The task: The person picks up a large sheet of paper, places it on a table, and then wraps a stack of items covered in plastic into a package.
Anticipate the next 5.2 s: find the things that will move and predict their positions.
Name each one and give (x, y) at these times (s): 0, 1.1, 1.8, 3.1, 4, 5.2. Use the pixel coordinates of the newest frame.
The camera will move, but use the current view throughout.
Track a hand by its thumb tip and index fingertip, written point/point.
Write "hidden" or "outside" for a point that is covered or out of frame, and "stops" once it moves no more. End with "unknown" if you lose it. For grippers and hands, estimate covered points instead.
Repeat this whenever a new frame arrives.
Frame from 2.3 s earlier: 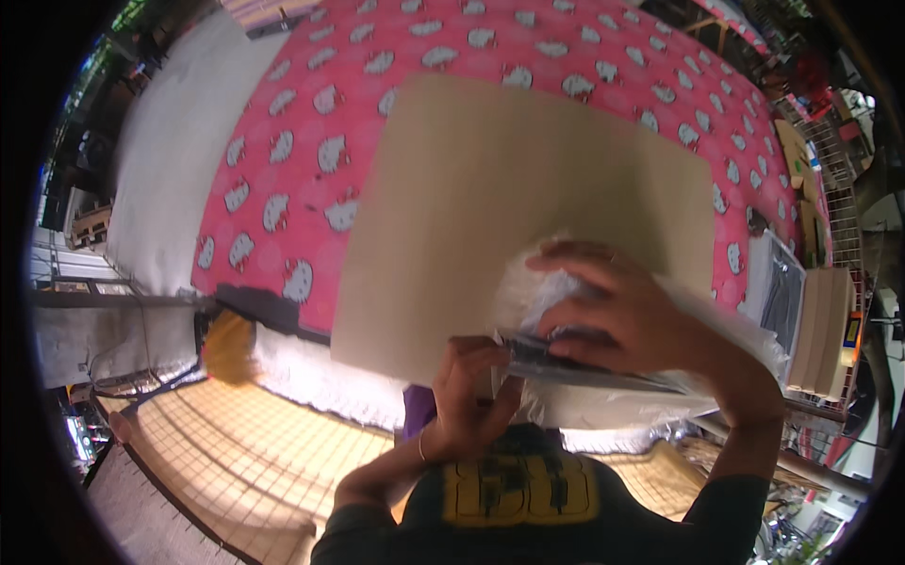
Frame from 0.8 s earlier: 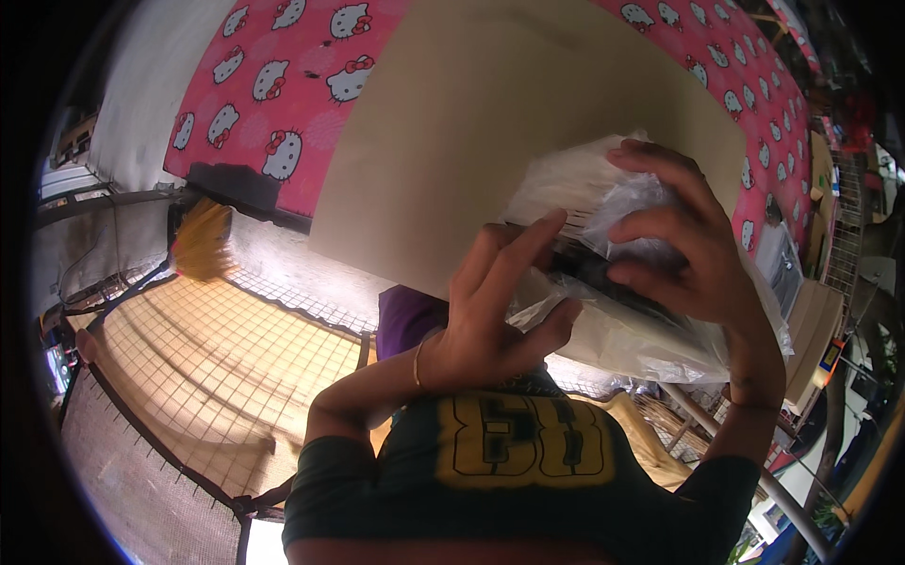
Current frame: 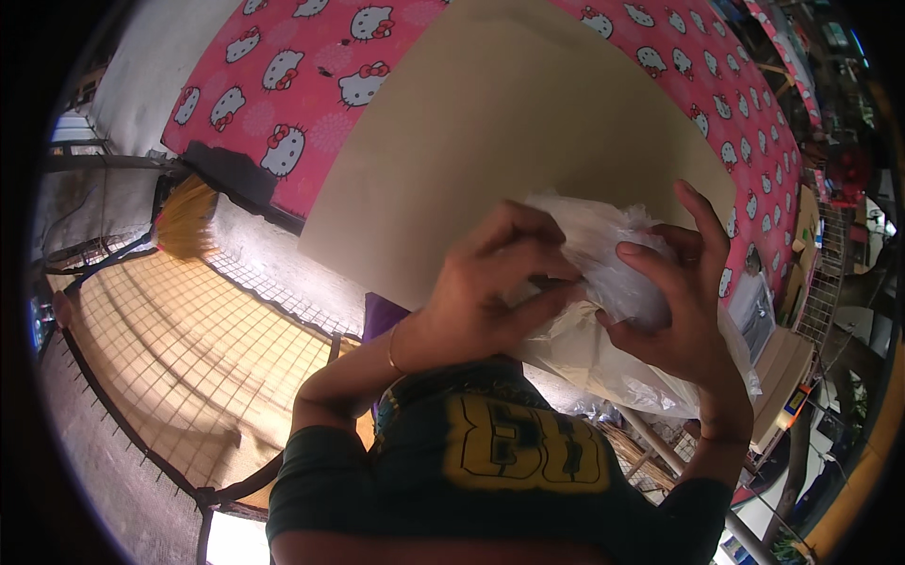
stack of plastic-wrapped black panels: (615, 294) (643, 309) (687, 337) (640, 296) (708, 338) (716, 339)
left hand: (559, 296)/(567, 252) (561, 110)/(570, 95) (603, 316)/(703, 215) (640, 333)/(702, 291) (588, 313)/(613, 246) (686, 382)/(814, 66)
right hand: (613, 311)/(620, 250) (577, 338)/(700, 205) (756, 200)/(730, 116) (646, 338)/(670, 323) (706, 435)/(817, 377) (716, 359)/(793, 270)

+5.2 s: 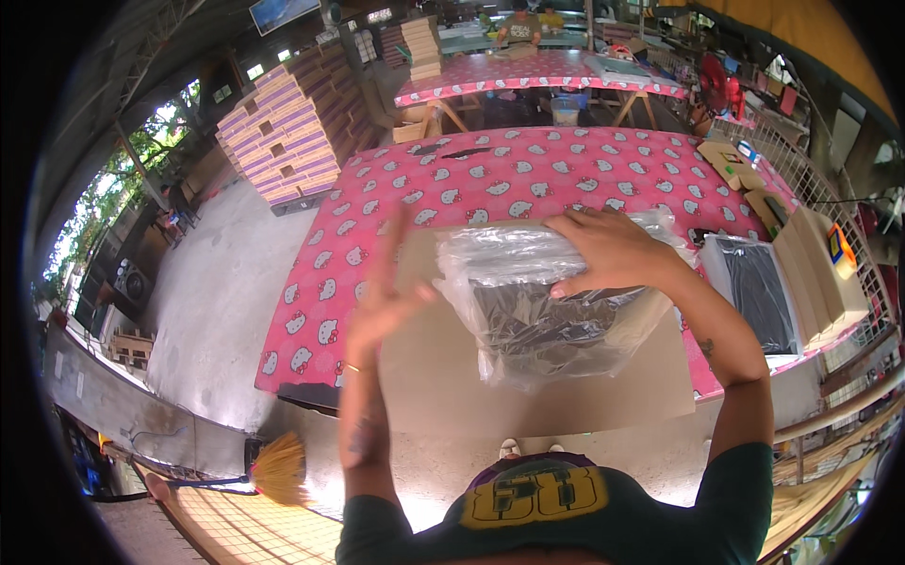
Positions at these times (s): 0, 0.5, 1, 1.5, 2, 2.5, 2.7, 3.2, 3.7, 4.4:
stack of plastic-wrapped black panels: (554, 290) (562, 288) (563, 292) (567, 293) (577, 292) (560, 294) (562, 295) (563, 297) (560, 300) (554, 290)
left hand: (443, 289)/(409, 211) (565, 221)/(548, 208) (568, 211)/(552, 180) (556, 285)/(538, 221) (535, 305)/(527, 229) (512, 334)/(496, 312) (508, 323)/(497, 315) (510, 325)/(499, 308) (513, 338)/(504, 324) (489, 360)/(483, 330)
right hand: (564, 296)/(554, 224) (564, 290)/(566, 220) (560, 287)/(563, 219) (563, 294)/(566, 232) (656, 269)/(681, 184) (628, 309)/(631, 275) (625, 307)/(633, 282) (627, 321)/(632, 302) (619, 334)/(620, 312) (611, 325)/(624, 298)

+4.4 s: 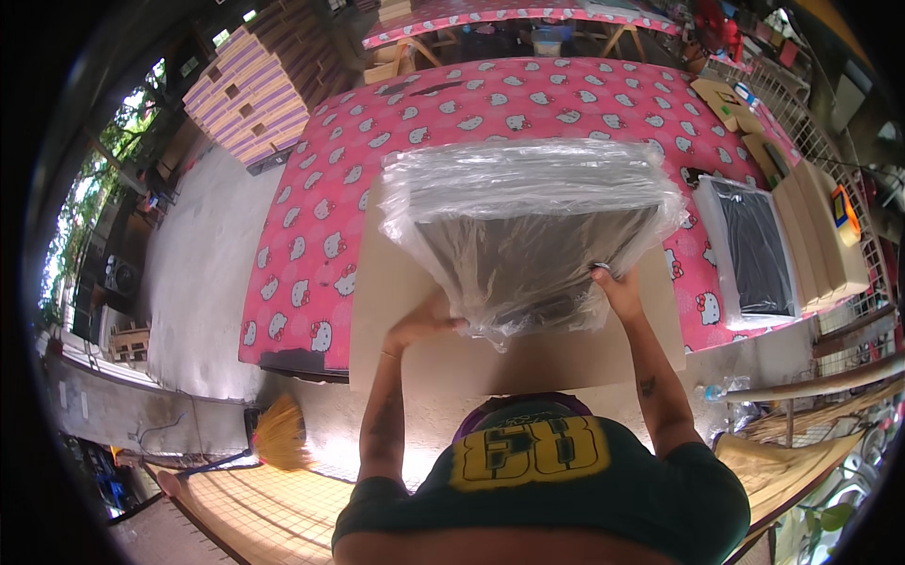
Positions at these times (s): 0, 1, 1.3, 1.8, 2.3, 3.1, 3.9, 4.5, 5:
stack of plastic-wrapped black panels: (526, 233) (500, 231) (517, 235) (498, 244) (556, 221) (537, 255) (528, 265) stops
left hand: (459, 313)/(451, 280) (435, 297)/(434, 278) (390, 290)/(418, 254) (427, 287)/(425, 272) (521, 224)/(480, 187) (586, 264)/(564, 211) (435, 236)/(402, 174) (483, 173)/(465, 123) (480, 170)/(460, 120)
right hand: (590, 274)/(605, 241) (588, 304)/(603, 246) (585, 281)/(607, 231) (579, 290)/(592, 246) (586, 274)/(579, 265) (574, 212)/(583, 159) (573, 278)/(572, 220) stops

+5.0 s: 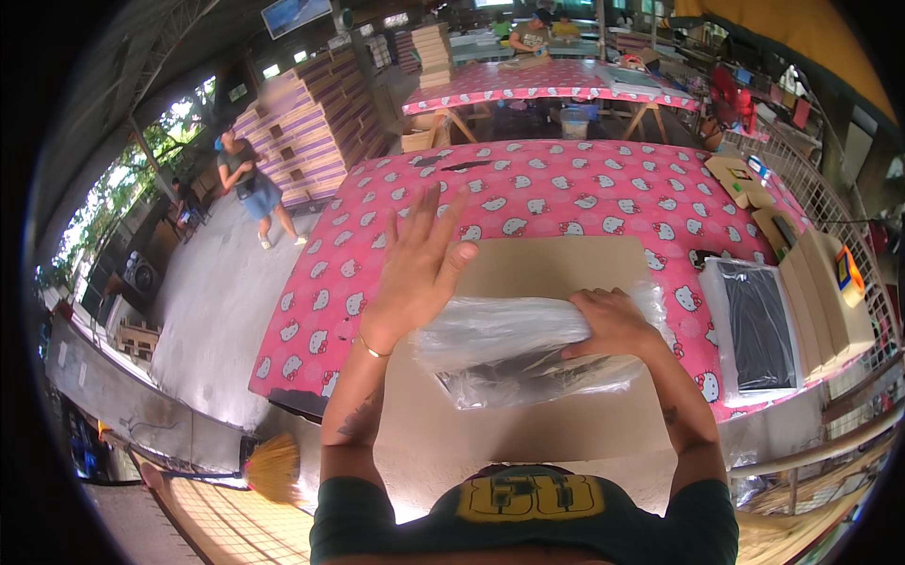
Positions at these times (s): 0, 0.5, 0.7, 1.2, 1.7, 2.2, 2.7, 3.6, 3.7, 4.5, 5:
stack of plastic-wrapped black panels: (530, 346) (533, 348) (529, 353) (529, 352) (540, 351) (540, 334) (535, 332) (548, 342) (544, 339) (557, 340) (532, 345)
left hand: (485, 260)/(473, 212) (486, 280)/(471, 227) (505, 324)/(492, 283) (533, 367)/(522, 310) (532, 370)/(516, 324) (500, 379)/(471, 329) (502, 387)/(492, 356) (493, 390)/(489, 372) (492, 388)/(486, 374) (489, 388)/(481, 365) (475, 383)/(466, 373)
right hand: (569, 357)/(575, 306) (567, 358)/(576, 308) (563, 358)/(571, 307) (576, 368)/(581, 291) (628, 350)/(641, 328) (574, 340)/(609, 253) (487, 365)/(505, 285) (617, 359)/(625, 334) (614, 361)/(616, 341) (617, 370)/(613, 362) (601, 371)/(597, 363)

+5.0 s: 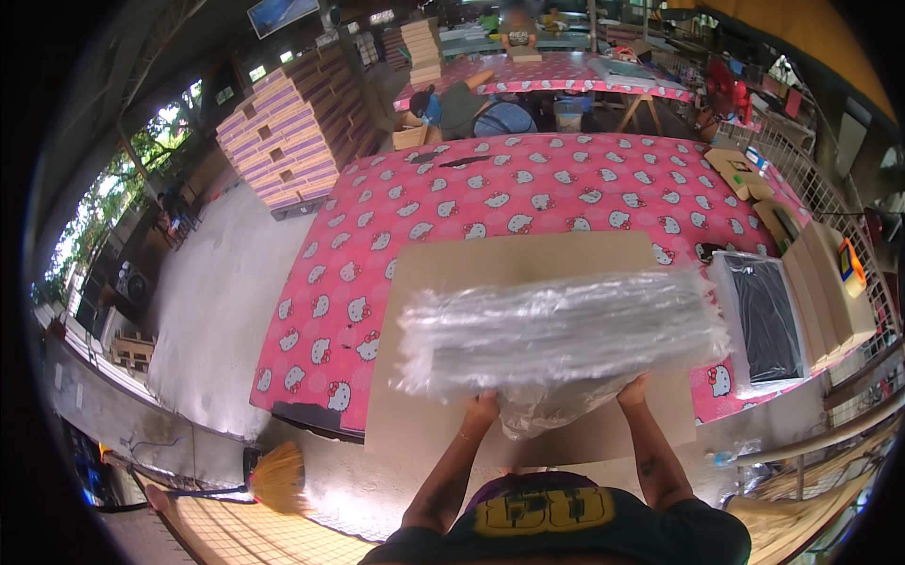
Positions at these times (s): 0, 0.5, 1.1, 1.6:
stack of plastic-wrapped black panels: (559, 343) (567, 344) (551, 338) (554, 313)
left hand: (501, 382)/(491, 372) (496, 379)/(499, 375) (471, 381)/(487, 357) (478, 363)/(483, 355)
right hand: (627, 370)/(622, 360) (632, 377)/(623, 381) (627, 372)/(623, 351) (624, 354)/(621, 346)

